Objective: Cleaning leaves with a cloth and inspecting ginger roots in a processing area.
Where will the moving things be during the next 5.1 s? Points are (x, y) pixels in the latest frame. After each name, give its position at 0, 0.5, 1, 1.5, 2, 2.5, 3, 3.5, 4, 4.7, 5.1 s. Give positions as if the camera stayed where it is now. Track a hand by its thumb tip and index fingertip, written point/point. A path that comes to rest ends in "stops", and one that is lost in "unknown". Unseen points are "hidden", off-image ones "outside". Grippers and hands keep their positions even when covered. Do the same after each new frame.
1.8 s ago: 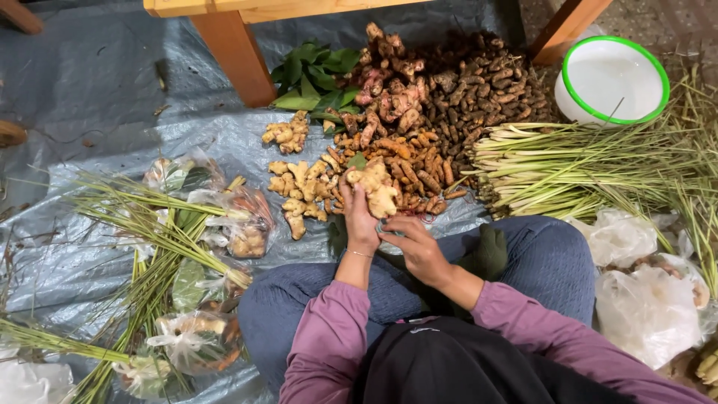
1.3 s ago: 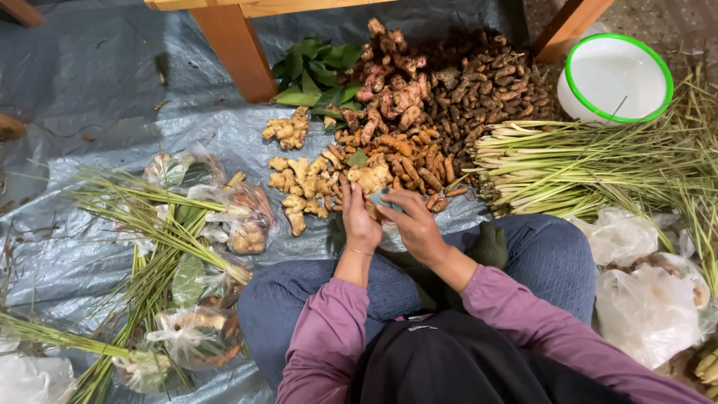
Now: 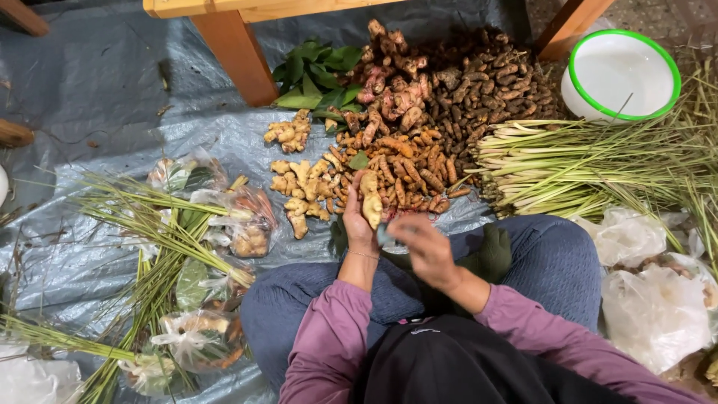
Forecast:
large knobby ginger root: (371, 199) (371, 203) (372, 200) (370, 201) (380, 211) (378, 205) (380, 210) (374, 201) (371, 194) stops
blue-gray cloth: (384, 235) (377, 204) (384, 204) (386, 216) (377, 184) (402, 228) (367, 194) (381, 240) (367, 212) (370, 203) (382, 228)
left hand: (353, 186)/(361, 171) (367, 190)/(369, 182) (356, 184)/(376, 172) (348, 187)/(371, 167) (361, 195)/(376, 186) (361, 191)/(379, 172) (351, 189)/(380, 174) (349, 174)/(384, 172) (352, 188)/(376, 179) (351, 182)/(375, 173) (345, 184)/(367, 176)
right hand: (403, 229)/(386, 229) (388, 215)/(377, 203) (398, 206)/(390, 201) (400, 225)/(387, 217) (388, 182)/(375, 182) (404, 225)/(396, 215) (381, 199)/(369, 198) (399, 241)/(384, 245) (382, 212)/(370, 213) (382, 205)/(371, 203) (388, 232)/(374, 231)

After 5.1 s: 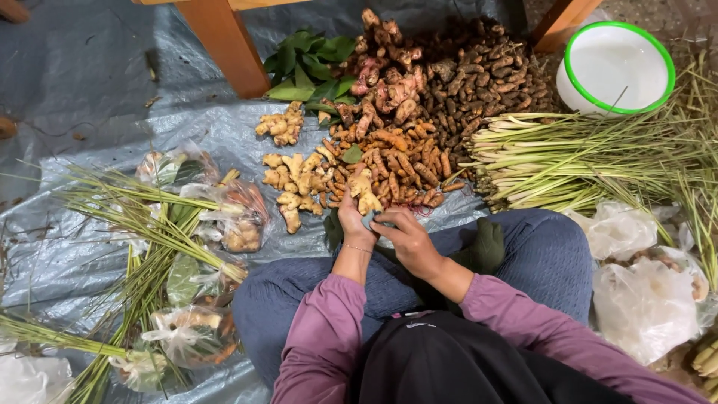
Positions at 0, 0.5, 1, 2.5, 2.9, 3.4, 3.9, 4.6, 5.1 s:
large knobby ginger root: (363, 190) (367, 190) (374, 197) (382, 193) (390, 181) (394, 183) (378, 180) (387, 177) outside
blue-gray cloth: (379, 221) (376, 197) (393, 225) (374, 177) (391, 160) (404, 167) (401, 184) (412, 189) outside
left hand: (342, 177)/(364, 169) (359, 179)/(357, 170) (361, 182)/(357, 175) (394, 194)/(394, 180) (404, 198)/(401, 175) (405, 198)/(400, 176) (385, 181)/(377, 172) (380, 183)/(375, 169) (404, 181)/(410, 167)
right hand: (385, 225)/(371, 224) (392, 203)/(375, 193) (389, 233)/(391, 219) (373, 179)/(373, 174) (383, 155)/(383, 152) (395, 170)/(399, 168) (394, 184)/(393, 167) (396, 183)/(398, 188) outside

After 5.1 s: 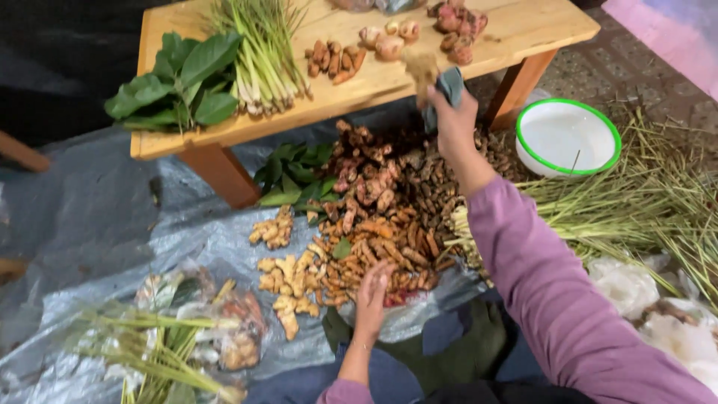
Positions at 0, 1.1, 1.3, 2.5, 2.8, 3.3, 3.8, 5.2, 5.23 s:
blue-gray cloth: (445, 94) (374, 174) (321, 239) (261, 264) (269, 268) (326, 241) (387, 247) (394, 240) (398, 236)
slender forked ginger root: (292, 275) (292, 275) (292, 275) (292, 275) (292, 275) (344, 263) (379, 252) (392, 260) (393, 259)
left hand: (384, 279)/(388, 263) (375, 273)/(373, 266) (339, 269)/(330, 259) (298, 292)/(294, 283) (294, 293)/(289, 288) (328, 281)/(311, 276) (375, 283)/(366, 264) (384, 288)/(383, 263) (383, 287)/(381, 262)
right hand: (431, 93)/(435, 87) (363, 174)/(362, 160) (323, 247)/(306, 238) (279, 252)/(253, 255) (281, 269)/(260, 256) (328, 252)/(309, 237) (382, 241)/(379, 230) (387, 241)/(380, 233) (392, 238)/(386, 230)

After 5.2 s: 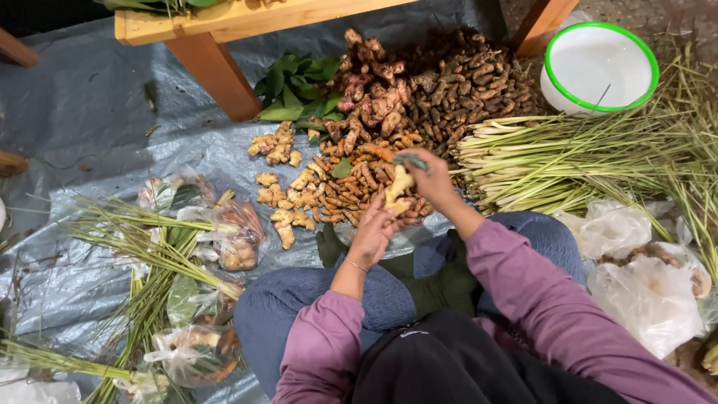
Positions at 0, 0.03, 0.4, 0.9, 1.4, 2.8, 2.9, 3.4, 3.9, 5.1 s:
blue-gray cloth: (409, 162) (414, 158) (401, 192) (429, 161) (386, 172) (390, 179) (393, 175) (402, 168) (418, 169) (401, 187)
slender forked ginger root: (398, 191) (399, 190) (393, 188) (402, 192) (386, 194) (387, 204) (390, 203) (390, 188) (382, 184) (385, 184)
left hand: (392, 209)/(393, 186) (391, 209)/(392, 185) (394, 207)/(387, 183) (399, 211)/(396, 184) (391, 207)/(393, 189) (399, 216)/(390, 188) (400, 215)/(390, 187) (400, 208)/(389, 183) (382, 201)/(374, 183) (387, 205)/(379, 183)
right hand: (401, 162)/(395, 153) (407, 159)/(402, 150) (389, 193)/(387, 187) (419, 157)/(415, 146) (387, 170)/(377, 166) (380, 179)/(380, 163) (391, 174)/(383, 161) (396, 157)/(394, 147) (422, 162)/(432, 148) (391, 195)/(404, 182)

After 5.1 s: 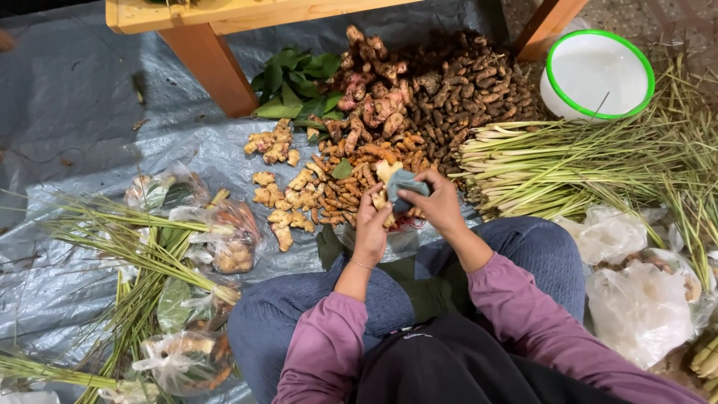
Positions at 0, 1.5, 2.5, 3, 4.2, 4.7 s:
blue-gray cloth: (405, 189) (412, 180) (393, 205) (403, 172) (432, 172) (418, 190)
slender forked ginger root: (385, 185) (395, 191) (391, 179) (396, 199) (402, 186) (393, 183)
left hand: (390, 206)/(381, 183) (403, 212)/(395, 186) (399, 223)/(387, 185) (408, 227)/(399, 188) (399, 206)/(395, 190) (396, 204)/(389, 187)
right hand: (395, 196)/(408, 183) (394, 183)/(406, 171) (387, 200)/(384, 194) (392, 164)/(396, 161) (429, 161)/(425, 162) (405, 182)/(410, 180)

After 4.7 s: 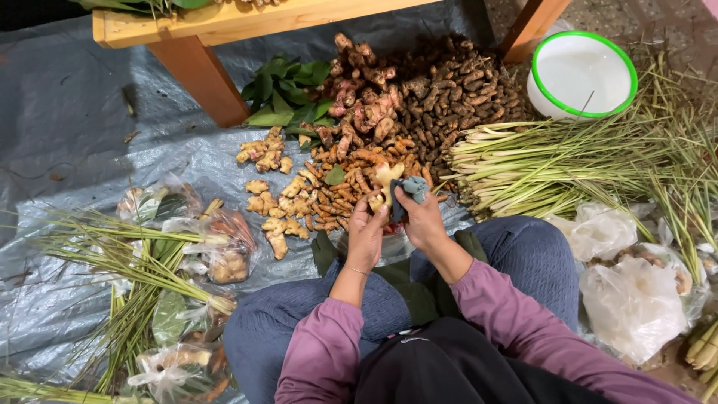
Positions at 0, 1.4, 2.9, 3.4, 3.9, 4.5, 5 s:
blue-gray cloth: (408, 193) (429, 176) (391, 206) (407, 181) (393, 206) (390, 204) (403, 181)
slender forked ginger root: (384, 186) (394, 197) (367, 184) (372, 190) (369, 189) (365, 186) (372, 188)
left hand: (388, 208)/(380, 191) (403, 215)/(387, 197) (365, 202)/(370, 186) (371, 203)/(370, 186) (364, 204)/(373, 193) (371, 203)/(372, 187) (375, 203)/(374, 186)
right hand: (395, 186)/(400, 183) (419, 167)/(423, 168) (371, 207)/(380, 173) (398, 176)/(401, 172) (384, 201)/(382, 196) (381, 201)/(382, 195) (399, 174)/(397, 169)

